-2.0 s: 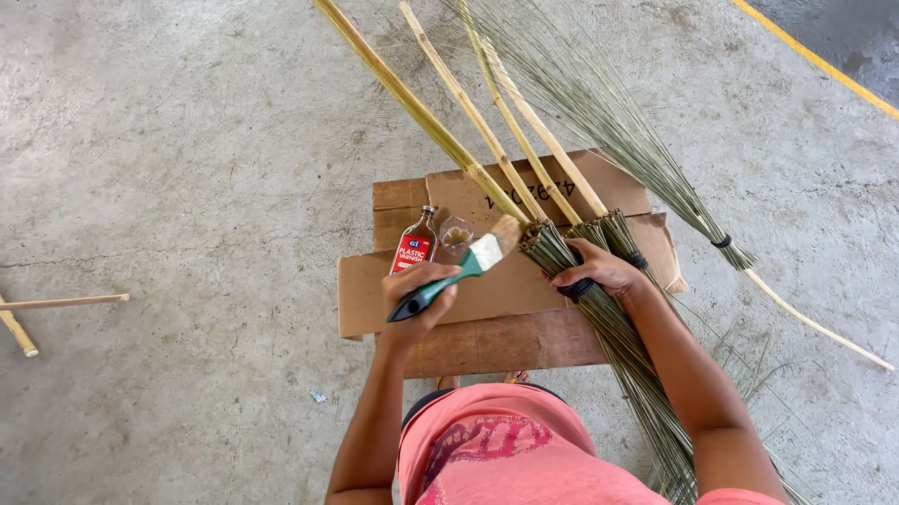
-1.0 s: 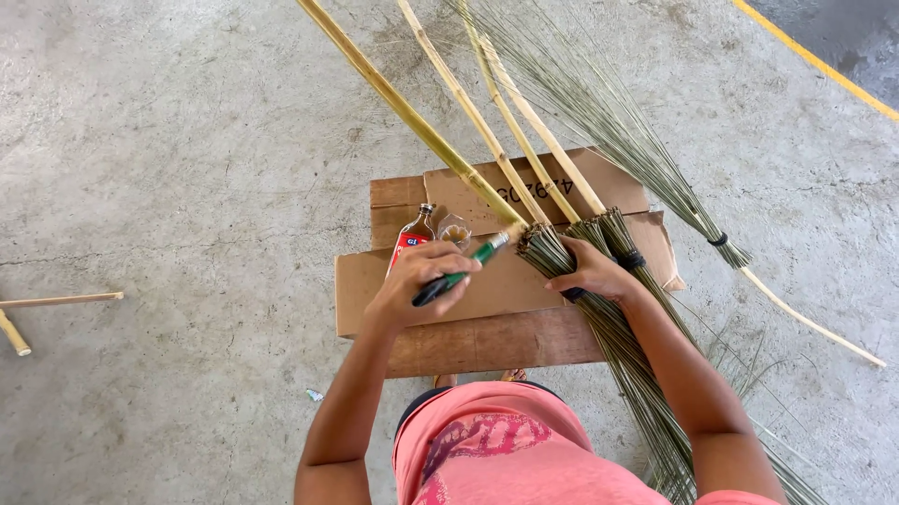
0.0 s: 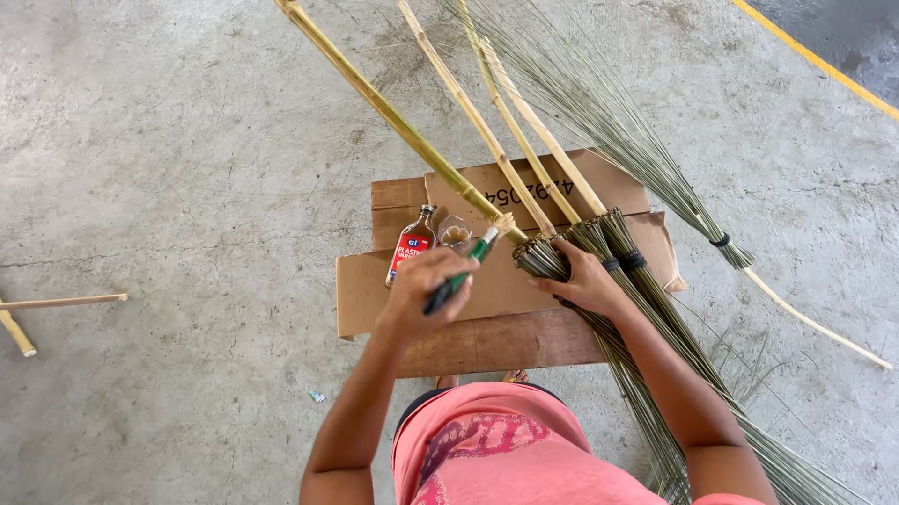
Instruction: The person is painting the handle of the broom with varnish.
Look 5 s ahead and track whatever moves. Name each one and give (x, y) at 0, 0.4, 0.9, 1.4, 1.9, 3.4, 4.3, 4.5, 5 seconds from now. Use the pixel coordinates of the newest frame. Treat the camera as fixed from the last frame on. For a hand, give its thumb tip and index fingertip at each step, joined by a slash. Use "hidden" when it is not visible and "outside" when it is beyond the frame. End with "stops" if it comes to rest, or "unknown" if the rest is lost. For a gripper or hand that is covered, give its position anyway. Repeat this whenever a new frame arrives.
green and black paintbrush: (471, 261) (458, 248) (476, 247) (435, 227) (449, 232) (426, 223) (461, 182) (471, 179) (474, 178)
stick broom with greenish bamboo handle: (534, 255) (542, 266) (541, 265) (551, 270) (573, 260) (601, 313) (616, 301) (627, 307) (644, 320)
left hand: (469, 277)/(475, 269) (452, 257)/(458, 245) (472, 257)/(476, 248) (442, 243)/(444, 232) (448, 233)/(449, 230) (428, 220)/(422, 221) (460, 172)/(459, 178) (467, 165)/(466, 174) (472, 163)/(469, 175)
right hand: (532, 288)/(549, 248) (545, 299)/(557, 276) (550, 294)/(558, 258) (558, 310)/(565, 272) (571, 289)/(594, 257) (595, 338)/(620, 305) (635, 333)/(637, 293) (649, 336)/(647, 298) (658, 351)/(663, 311)

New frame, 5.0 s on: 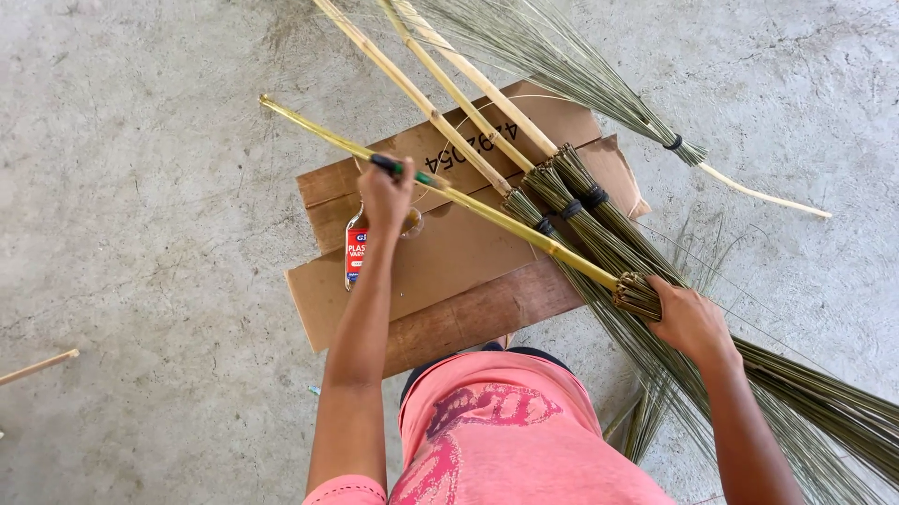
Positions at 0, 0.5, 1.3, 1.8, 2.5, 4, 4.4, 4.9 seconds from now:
green and black paintbrush: (412, 174) (393, 163) (402, 168) (407, 178) (392, 119) (346, 154) (386, 224) (379, 222)
stick broom with greenish bamboo handle: (634, 293) (635, 289) (646, 293) (655, 291) (691, 283) (688, 274) (704, 280) (707, 287)
left hand: (404, 157)/(405, 172) (404, 153)/(396, 165) (411, 161)/(402, 172) (416, 169)/(411, 182) (402, 119)/(397, 116) (340, 141)/(339, 151) (396, 221)/(388, 219) (389, 223)/(381, 218)
right hand: (653, 325)/(651, 278) (641, 322)/(650, 279) (662, 316)/(671, 289) (670, 327)/(679, 290) (712, 329)/(728, 286) (714, 305)/(725, 280) (731, 314)/(744, 282) (745, 321)/(746, 283)

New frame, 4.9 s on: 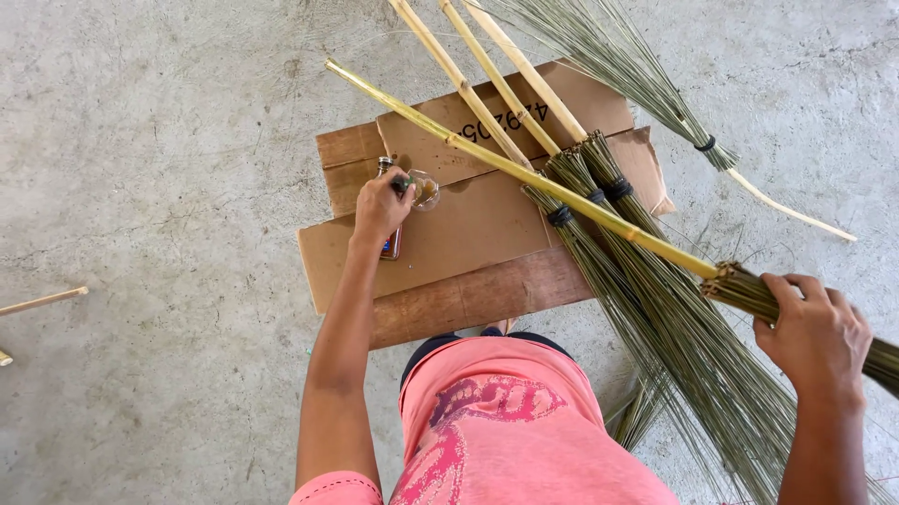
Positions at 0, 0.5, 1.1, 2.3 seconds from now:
green and black paintbrush: (405, 184) (375, 171) (432, 133) (423, 120)
stick broom with greenish bamboo handle: (729, 282) (757, 289) (790, 319) (799, 318)
left hand: (415, 186)/(407, 180) (374, 170)/(373, 171) (435, 125)/(431, 134) (432, 117)/(426, 119)
right hand: (764, 319)/(770, 281) (789, 312)/(811, 298) (832, 357)/(847, 325) (852, 358)/(858, 326)

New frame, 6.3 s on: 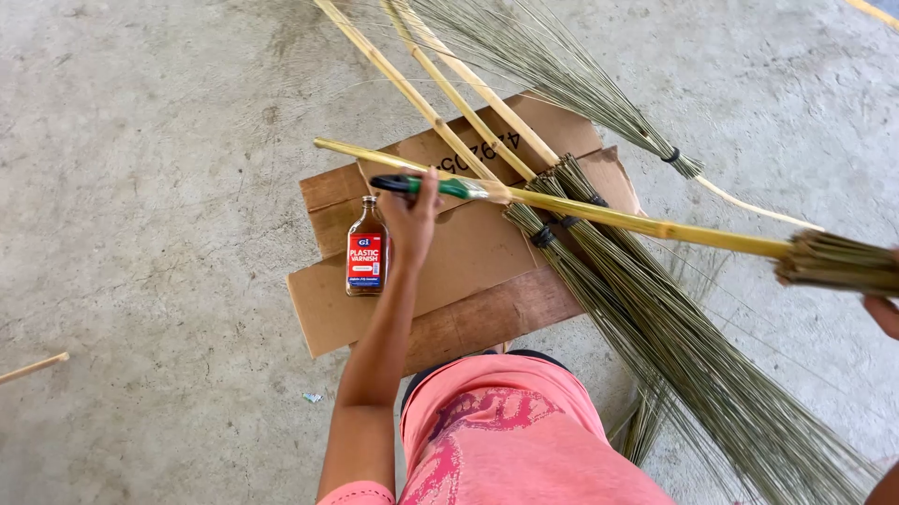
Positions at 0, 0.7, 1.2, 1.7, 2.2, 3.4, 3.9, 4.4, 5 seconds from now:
green and black paintbrush: (444, 187) (564, 240) (566, 247) (562, 234) (499, 226) (496, 210) (493, 203) (475, 191) (467, 177)
stick broom with greenish bamboo handle: (806, 258) (697, 240) (648, 228) (648, 227) (680, 226) (729, 263) (747, 265) (763, 269) (756, 286)
left hand: (434, 171)/(438, 185) (558, 235)/(551, 236) (570, 243)/(560, 246) (572, 245)/(563, 242) (500, 244)/(497, 236) (492, 209)/(496, 212) (489, 203)/(494, 203) (462, 184)/(467, 186) (463, 183)/(467, 178)
right hand: (850, 309)/(849, 305) (742, 274)/(770, 228) (679, 258)/(725, 253) (682, 255)/(726, 259) (730, 274)/(745, 239) (793, 315)/(793, 262) (820, 314)/(812, 257) (834, 321)/(829, 268) (806, 333)/(822, 292)

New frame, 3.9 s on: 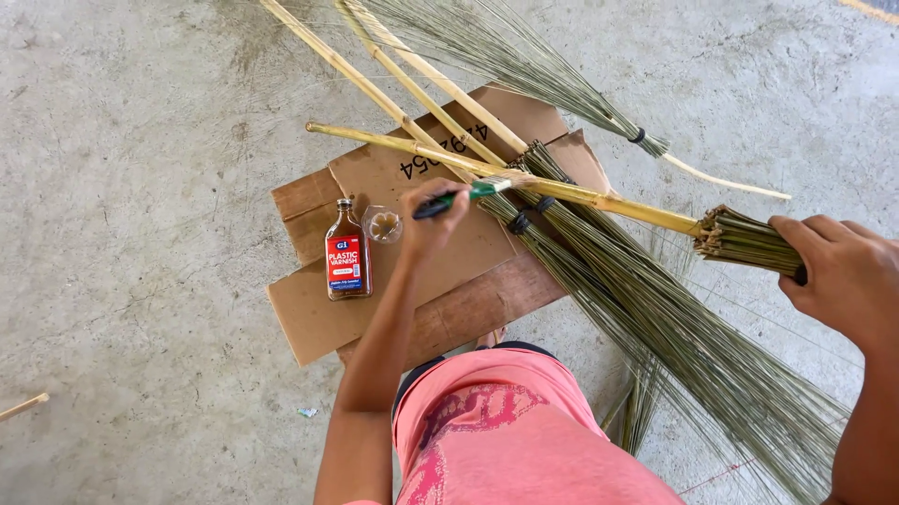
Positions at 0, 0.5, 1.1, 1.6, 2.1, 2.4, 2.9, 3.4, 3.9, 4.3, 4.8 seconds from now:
green and black paintbrush: (469, 194) (451, 184) (442, 171) (457, 190) (462, 188) (453, 183) (429, 167) (439, 180) (501, 202) (511, 191) (503, 197)
stick broom with greenish bamboo handle: (718, 233) (734, 237) (730, 254) (727, 255) (736, 251) (736, 257) (756, 255) (713, 242) (663, 219) (617, 171) (597, 164)
left hand: (465, 194)/(470, 193) (438, 178)/(443, 179) (439, 176)/(442, 172) (464, 187)/(465, 185) (459, 185)/(464, 183) (451, 181)/(455, 184) (427, 170)/(428, 167) (434, 181)/(437, 177) (498, 200)/(503, 199) (508, 188)/(513, 187) (507, 197)/(510, 194)
right hand: (791, 273)/(778, 219) (805, 280)/(795, 229) (780, 294)/(791, 253) (773, 296)/(770, 243) (778, 283)/(798, 251) (790, 290)/(797, 247) (817, 283)/(819, 250) (756, 275)/(767, 227) (697, 246)/(688, 199) (660, 179)/(659, 152) (627, 182)/(631, 155)

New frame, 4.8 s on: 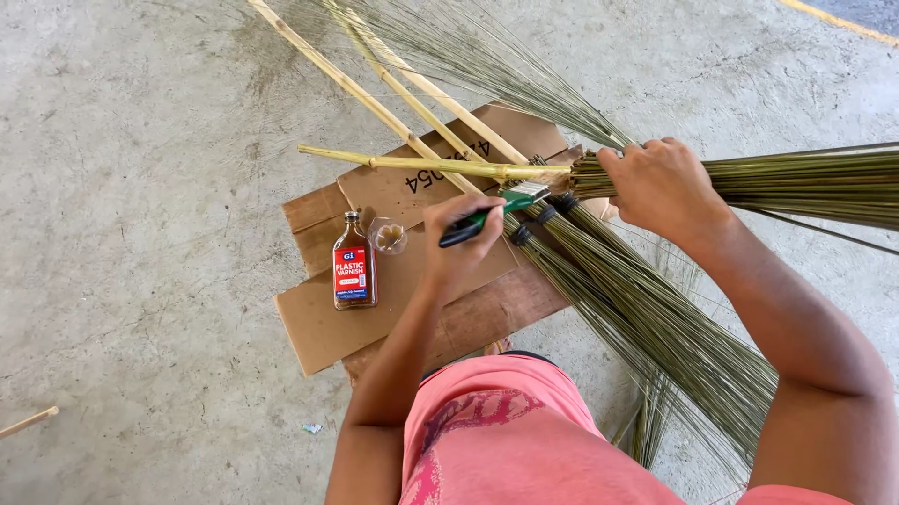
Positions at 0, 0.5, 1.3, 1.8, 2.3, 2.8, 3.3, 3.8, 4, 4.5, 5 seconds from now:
green and black paintbrush: (499, 208) (480, 210) (462, 197) (479, 193) (491, 199) (513, 207) (529, 211) (471, 189) (485, 196) (443, 175) (449, 153)
stick broom with greenish bamboo handle: (589, 177) (589, 181) (599, 186) (605, 166) (605, 170) (616, 173) (623, 171) (630, 184) (630, 192) (696, 213) (733, 199)
left hand: (503, 208)/(505, 205) (473, 207)/(477, 205) (455, 197)/(460, 195) (480, 194)/(484, 190) (486, 197)/(490, 195) (501, 203)/(507, 202) (520, 214)/(522, 204) (470, 198)/(469, 191) (485, 197)/(487, 196) (436, 173)/(440, 176) (439, 147)/(444, 152)
right hand: (618, 194)/(620, 168) (635, 191)/(621, 167) (655, 213)/(651, 172) (671, 175)/(622, 138) (672, 177)/(633, 141) (686, 192)/(645, 151) (690, 185)/(653, 141) (702, 204)/(670, 165) (704, 199)/(666, 158) (779, 254)/(744, 195) (831, 228)/(785, 179)

